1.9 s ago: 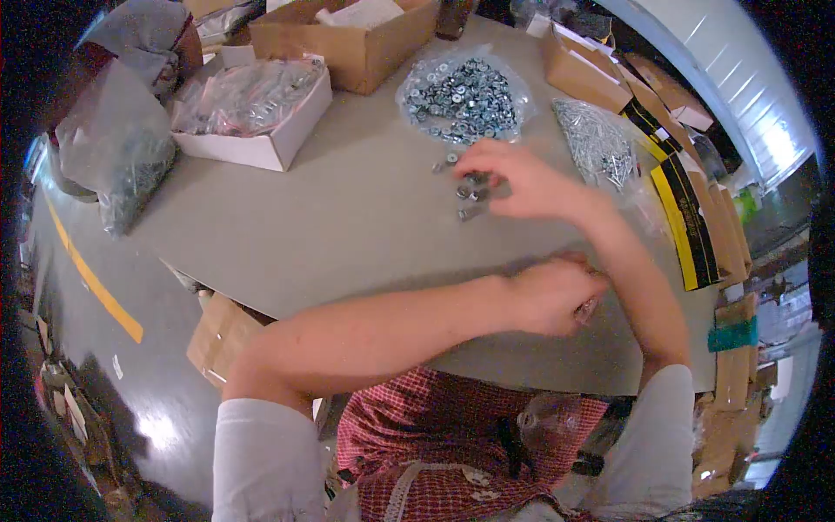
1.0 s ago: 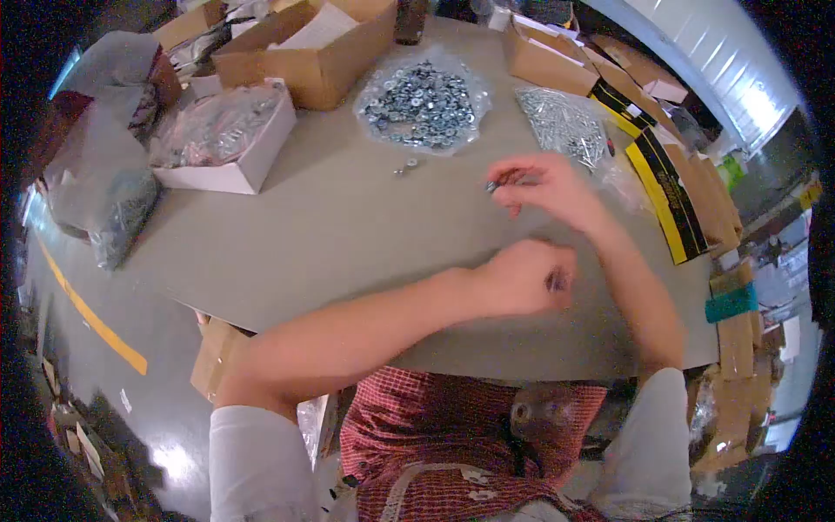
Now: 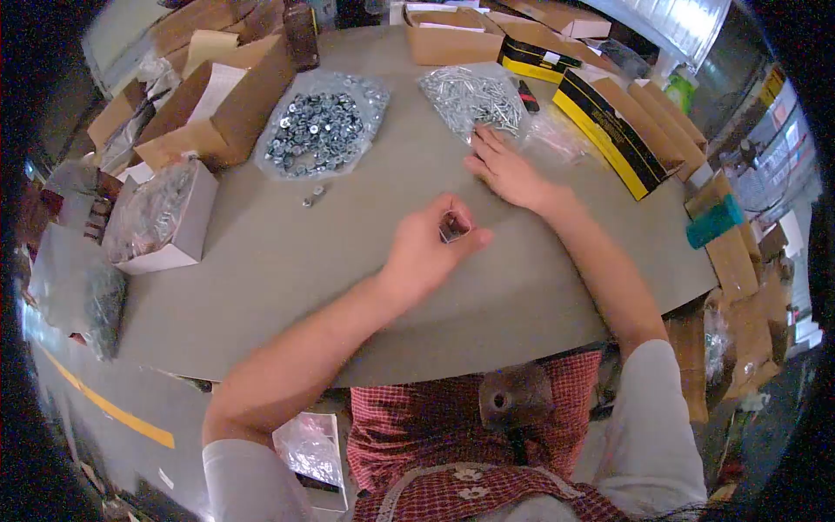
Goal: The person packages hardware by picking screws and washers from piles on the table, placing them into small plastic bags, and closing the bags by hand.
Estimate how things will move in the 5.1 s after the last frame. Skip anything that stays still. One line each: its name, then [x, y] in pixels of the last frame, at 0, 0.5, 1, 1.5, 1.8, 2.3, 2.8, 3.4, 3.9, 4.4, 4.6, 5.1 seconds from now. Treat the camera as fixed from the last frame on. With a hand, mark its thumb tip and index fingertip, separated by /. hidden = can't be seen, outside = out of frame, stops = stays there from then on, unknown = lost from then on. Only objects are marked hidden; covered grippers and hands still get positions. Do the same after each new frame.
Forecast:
small clear plastic bag: [453, 227] [459, 234] [461, 239] [463, 239] [462, 237] [462, 241] [460, 236] [453, 227] [463, 230] [466, 208] [472, 201] [467, 220]
bunch of silver screws: hidden [499, 162] [498, 156] [490, 149] [565, 224] [516, 237] hidden hidden hidden hidden hidden hidden
silver screw: hidden hidden hidden [513, 218] [535, 239] [512, 243] hidden hidden hidden hidden hidden hidden
left hand: [485, 240]/[464, 232] [488, 248]/[470, 240] [485, 251]/[469, 240] [487, 255]/[472, 245] [484, 251]/[471, 244] [486, 255]/[471, 245] [485, 251]/[472, 241] [483, 242]/[467, 237] [484, 242]/[483, 221] [462, 208]/[457, 201] [462, 203]/[456, 199] [448, 207]/[437, 203]
right hand: [474, 163]/[474, 135] [503, 144]/[504, 138] [512, 171]/[514, 163] [495, 156]/[499, 149] [550, 228]/[545, 216] [527, 255]/[524, 248] [484, 184]/[474, 175] [478, 147]/[472, 143] [479, 244]/[473, 228] [477, 220]/[471, 195] [474, 196]/[477, 187] [480, 204]/[485, 201]

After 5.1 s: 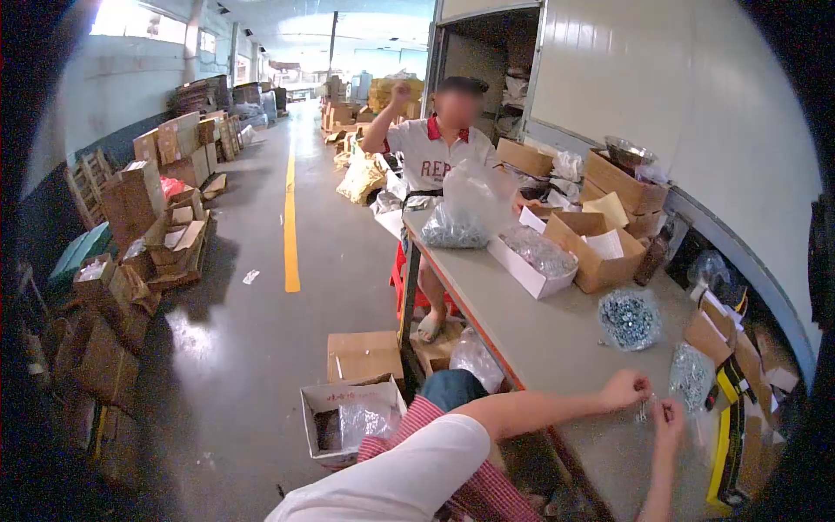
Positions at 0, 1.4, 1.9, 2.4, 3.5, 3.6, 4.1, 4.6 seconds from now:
left hand: [647, 394]/[644, 391] [641, 397]/[639, 400] [647, 399]/[646, 397] [643, 408]/[643, 400] stops

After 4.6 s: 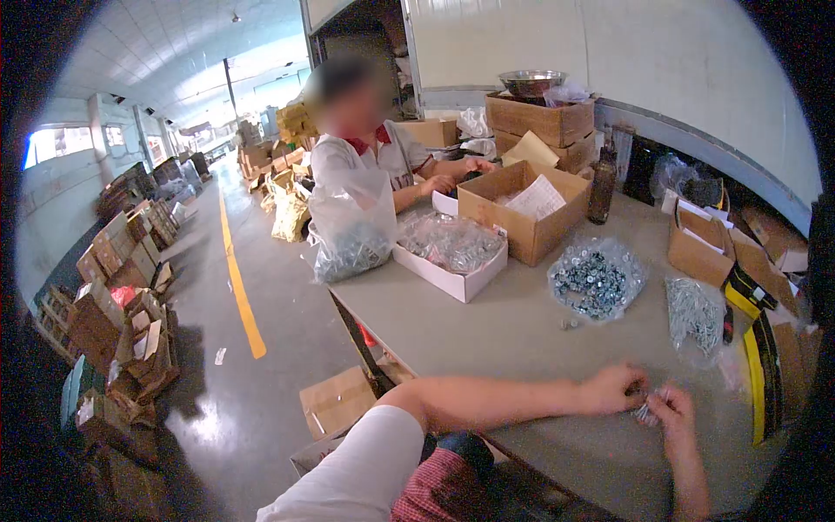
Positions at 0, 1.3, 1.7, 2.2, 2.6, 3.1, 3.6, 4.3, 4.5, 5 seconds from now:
small clear plastic bag: [647, 408] hidden hidden hidden hidden outside [375, 521] [445, 503] [573, 409] [643, 382]
right hand: [653, 399]/[651, 406] outside outside unknown

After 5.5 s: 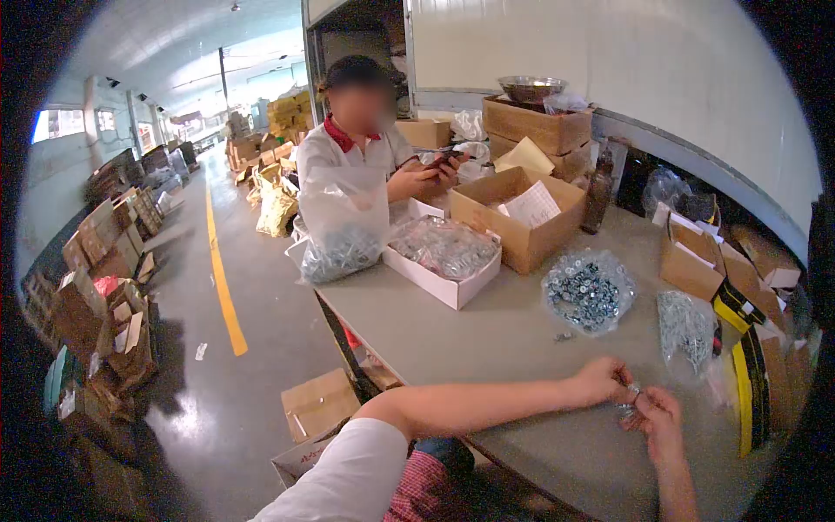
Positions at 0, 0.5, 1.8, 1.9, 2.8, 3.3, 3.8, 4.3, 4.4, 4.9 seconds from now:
small clear plastic bag: [629, 405] [637, 397] [640, 393] [640, 392] [630, 412] stops
left hand: [629, 399]/[626, 387] [628, 393]/[633, 388] [628, 393]/[630, 385] [628, 394]/[631, 385] [628, 405]/[624, 401] stops
right hand: [644, 398]/[640, 395] [651, 399]/[647, 391] [645, 404]/[645, 385] [644, 403]/[646, 384] [639, 411]/[639, 398] [636, 416]/[636, 400] stops

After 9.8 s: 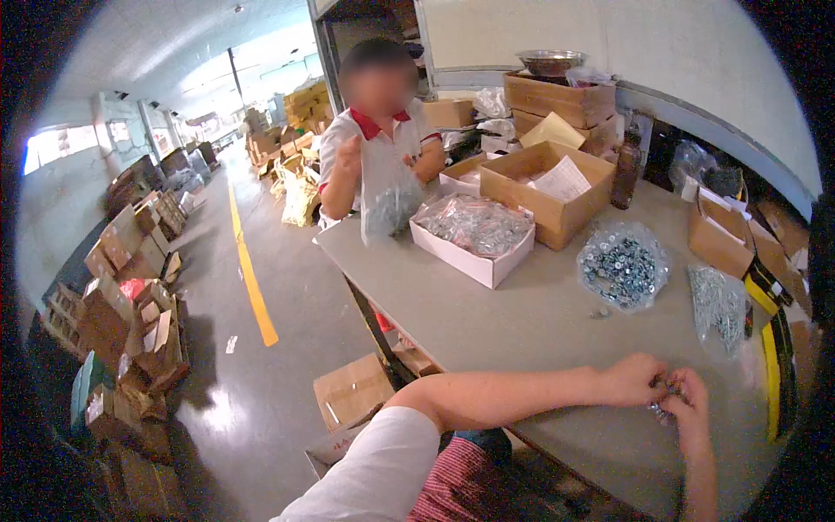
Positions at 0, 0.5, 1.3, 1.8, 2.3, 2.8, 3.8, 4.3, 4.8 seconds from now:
right hand: [667, 404]/[671, 384] [670, 399]/[674, 377] [668, 397]/[671, 375] [656, 393]/[658, 373] stops

